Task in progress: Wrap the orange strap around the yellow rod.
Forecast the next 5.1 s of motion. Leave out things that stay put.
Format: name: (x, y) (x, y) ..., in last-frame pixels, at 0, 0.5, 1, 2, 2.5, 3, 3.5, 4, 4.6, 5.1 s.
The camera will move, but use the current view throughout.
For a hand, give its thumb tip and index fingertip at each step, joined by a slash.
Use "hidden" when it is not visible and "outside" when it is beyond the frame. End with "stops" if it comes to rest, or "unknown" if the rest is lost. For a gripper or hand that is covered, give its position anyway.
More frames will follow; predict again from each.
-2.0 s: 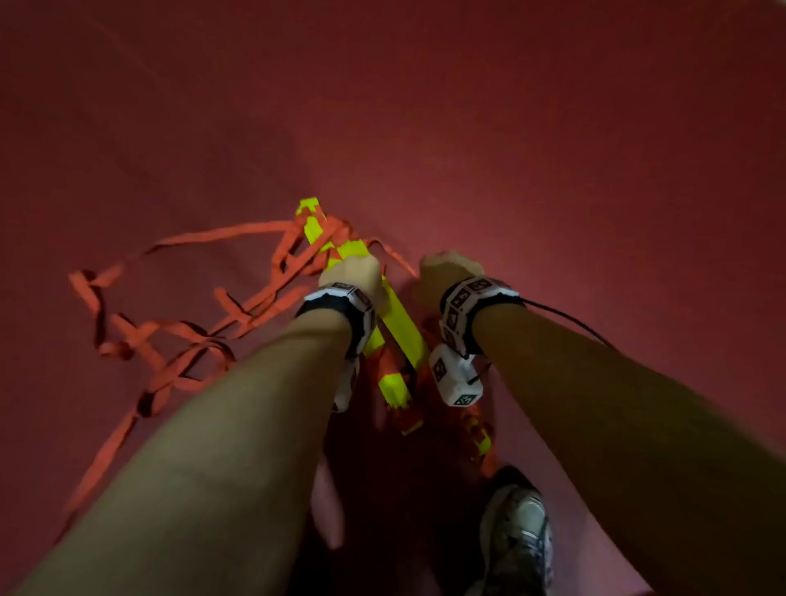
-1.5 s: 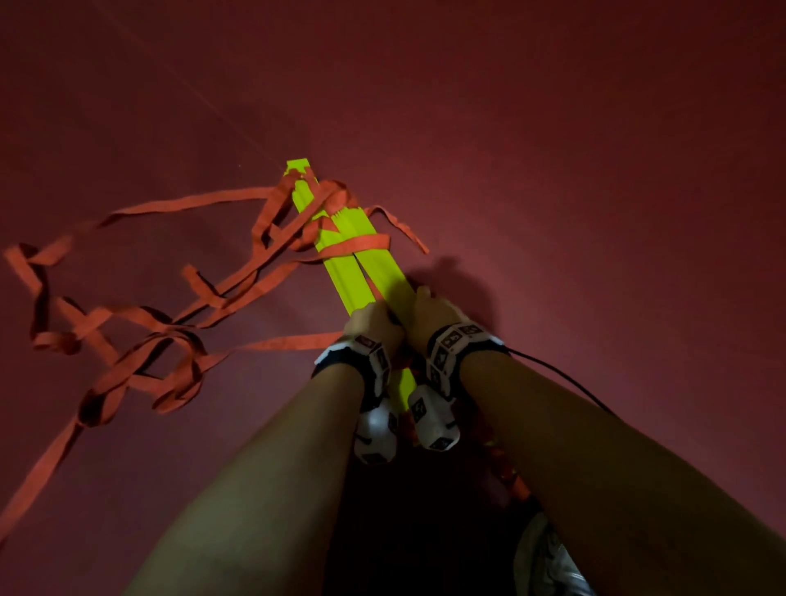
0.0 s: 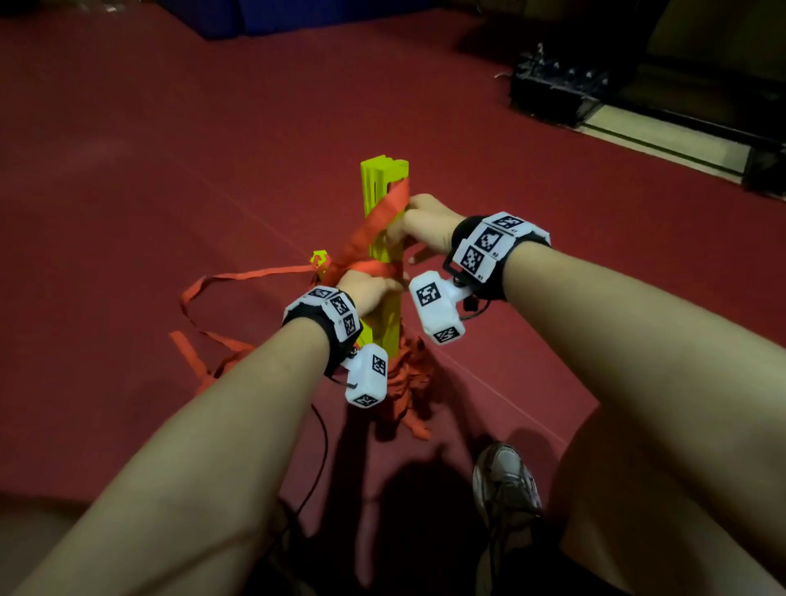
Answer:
bundle of yellow slats (rod): (387, 256) (385, 266) (390, 238) (373, 293) (365, 288) (311, 255) (314, 273) (316, 272) (232, 292) (221, 301)
orange strap: (371, 264) (367, 295) (373, 355) (394, 391) (385, 398) (392, 371) (383, 370) (362, 357) (391, 338) (401, 340)
left hand: (407, 290)/(397, 294) (394, 318)/(389, 316) (390, 395)/(383, 371) (395, 204)/(343, 179) (385, 221)/(355, 223) (287, 168)/(272, 182) (292, 203)/(282, 214) (366, 320)/(352, 316) (292, 286)/(278, 299) (285, 295)/(275, 307)
right hand: (384, 246)/(385, 239) (360, 232)/(375, 230) (368, 167)/(382, 162) (363, 267)/(369, 247) (376, 369)/(379, 355) (392, 351)/(419, 321) (407, 369)/(397, 357) (367, 364)/(364, 348) (406, 364)/(443, 341) (431, 358)/(432, 337)

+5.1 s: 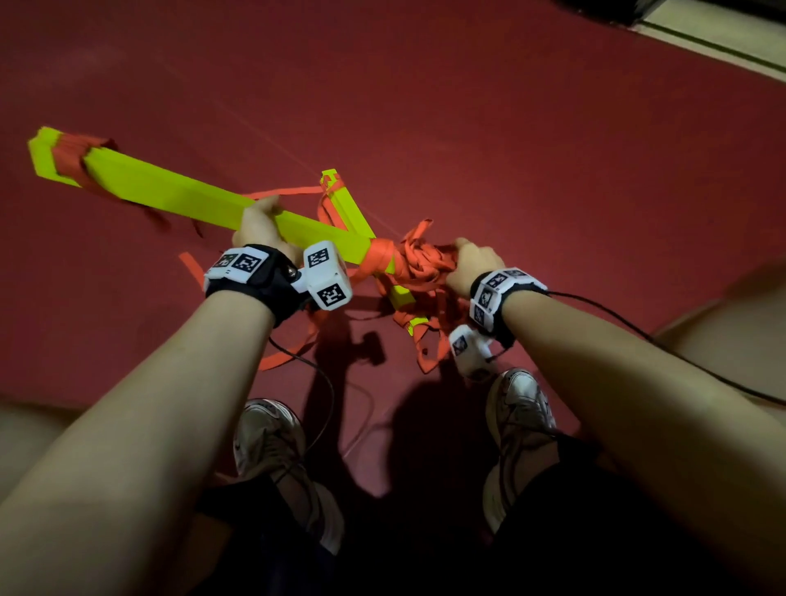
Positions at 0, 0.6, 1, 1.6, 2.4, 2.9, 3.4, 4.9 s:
bundle of yellow slats (rod): (221, 206) (236, 239) (235, 213) (216, 181) (188, 216) (207, 212) (184, 214) (248, 241)
orange strap: (418, 261) (430, 249) (459, 253) (395, 271) (439, 272) (396, 251) (430, 269) (438, 247)
left hand: (291, 201)/(282, 218) (276, 216)/(285, 249) (279, 199)/(266, 219) (273, 181)/(255, 191) (237, 200)/(229, 222) (265, 196)/(250, 220) (229, 188)/(220, 219) (251, 229)/(249, 228)
right hand: (449, 277)/(451, 256) (472, 257)/(465, 260) (494, 257)/(497, 260) (413, 294)/(397, 268) (502, 315)/(507, 300) (386, 275)/(398, 207) (458, 268)/(450, 264) (455, 271)/(443, 257)

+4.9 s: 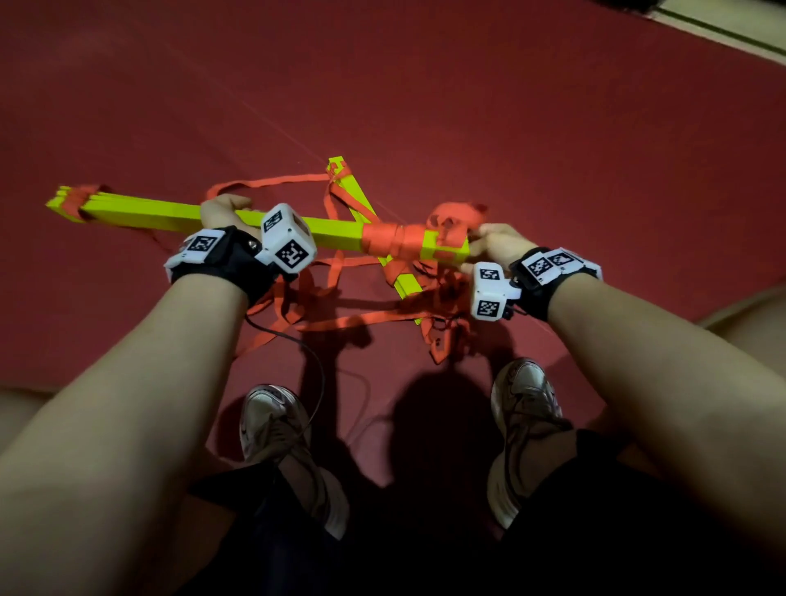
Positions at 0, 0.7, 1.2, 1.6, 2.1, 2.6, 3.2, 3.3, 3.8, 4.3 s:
bundle of yellow slats (rod): (258, 224) (223, 199) (311, 224) (384, 223) (385, 225) (385, 237) (332, 236) (335, 235) (363, 220) (362, 213)
orange strap: (448, 234) (432, 268) (430, 200) (421, 164) (411, 162) (408, 188) (409, 168) (407, 184) (376, 151) (361, 154)
left hand: (261, 211)/(259, 211) (245, 175)/(251, 200) (271, 219)/(286, 237) (365, 244)/(355, 266) (419, 220)/(409, 194) (418, 247)/(401, 234) (365, 198)/(349, 183) (368, 186)/(350, 163) (398, 189)/(396, 166) (331, 45)/(350, 63)
right hand: (464, 259)/(453, 244) (456, 301)/(460, 305) (427, 184)/(427, 180) (417, 125)/(432, 134) (389, 201)/(387, 164) (439, 134)/(432, 125) (477, 125)/(455, 126) (473, 142)/(438, 140) (396, 196)/(391, 180) (345, 160)/(352, 150)

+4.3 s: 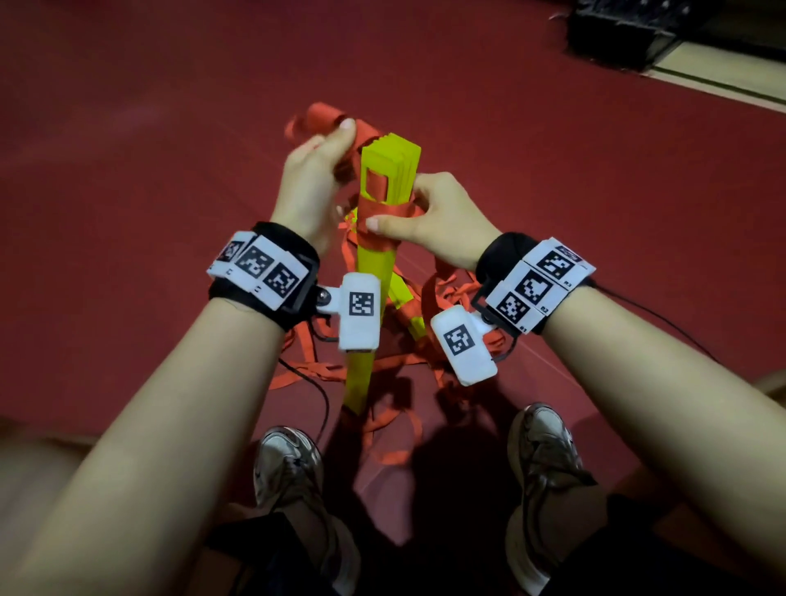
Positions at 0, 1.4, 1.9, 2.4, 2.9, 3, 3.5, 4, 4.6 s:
bundle of yellow slats (rod): (375, 267) (353, 281) (353, 283) (373, 295) (372, 278) (375, 274) (393, 288) (381, 291) (365, 271)
orange strap: (375, 215) (364, 223) (404, 135) (457, 211) (389, 224) (390, 226) (401, 223) (401, 217) (413, 217)
left hand: (350, 127)/(365, 141) (331, 168)/(409, 213) (329, 162)/(395, 218) (387, 173)/(437, 225) (375, 172)/(412, 215) (388, 180)/(409, 214) (389, 219)/(379, 240) (405, 245)/(374, 240) (397, 227)/(390, 222)
right hand: (360, 223)/(366, 212) (403, 209)/(395, 145) (417, 78)/(382, 94) (535, 123)/(522, 117) (417, 213)/(394, 159) (407, 217)/(393, 176) (405, 203)/(417, 202) (386, 236)/(398, 187) (426, 235)/(420, 174)

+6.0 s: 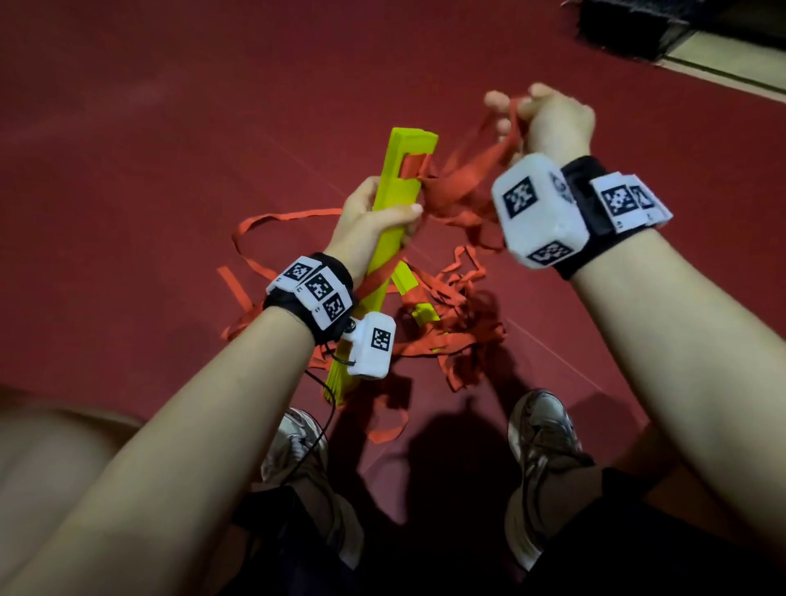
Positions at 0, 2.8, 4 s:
orange strap: (461, 184) (407, 184) (420, 172)
left hand: (419, 214)/(407, 197) (429, 209)/(416, 216) (415, 219)/(416, 204)
right hand: (520, 117)/(528, 96) (413, 167)/(422, 174) (403, 194)/(422, 168)

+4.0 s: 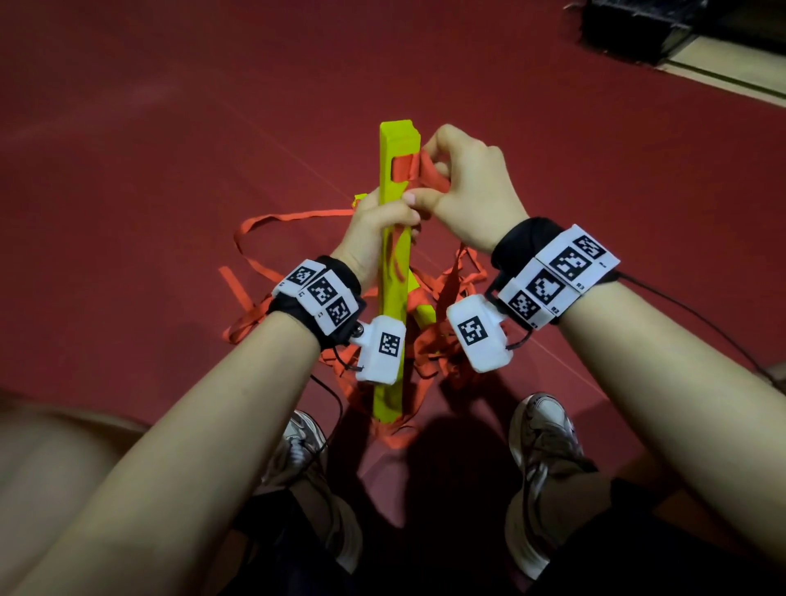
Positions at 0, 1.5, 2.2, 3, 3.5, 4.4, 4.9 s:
bundle of yellow slats (rod): (393, 264) (402, 255) (412, 261) (399, 251) (410, 254) (413, 218) (419, 253)
orange strap: (424, 175) (435, 173) (444, 167) (442, 177) (478, 256) (415, 160) (425, 168)
left hand: (418, 222)/(419, 206) (438, 217)/(416, 184) (444, 190)/(432, 197) (437, 186)/(425, 199) (452, 173)/(436, 159) (431, 196)/(411, 177) (456, 220)/(449, 192)
right hand: (406, 196)/(426, 171) (406, 186)/(427, 175) (454, 184)/(472, 180) (446, 188)/(436, 178) (459, 185)/(487, 177) (403, 176)/(456, 177) (415, 186)/(481, 173)

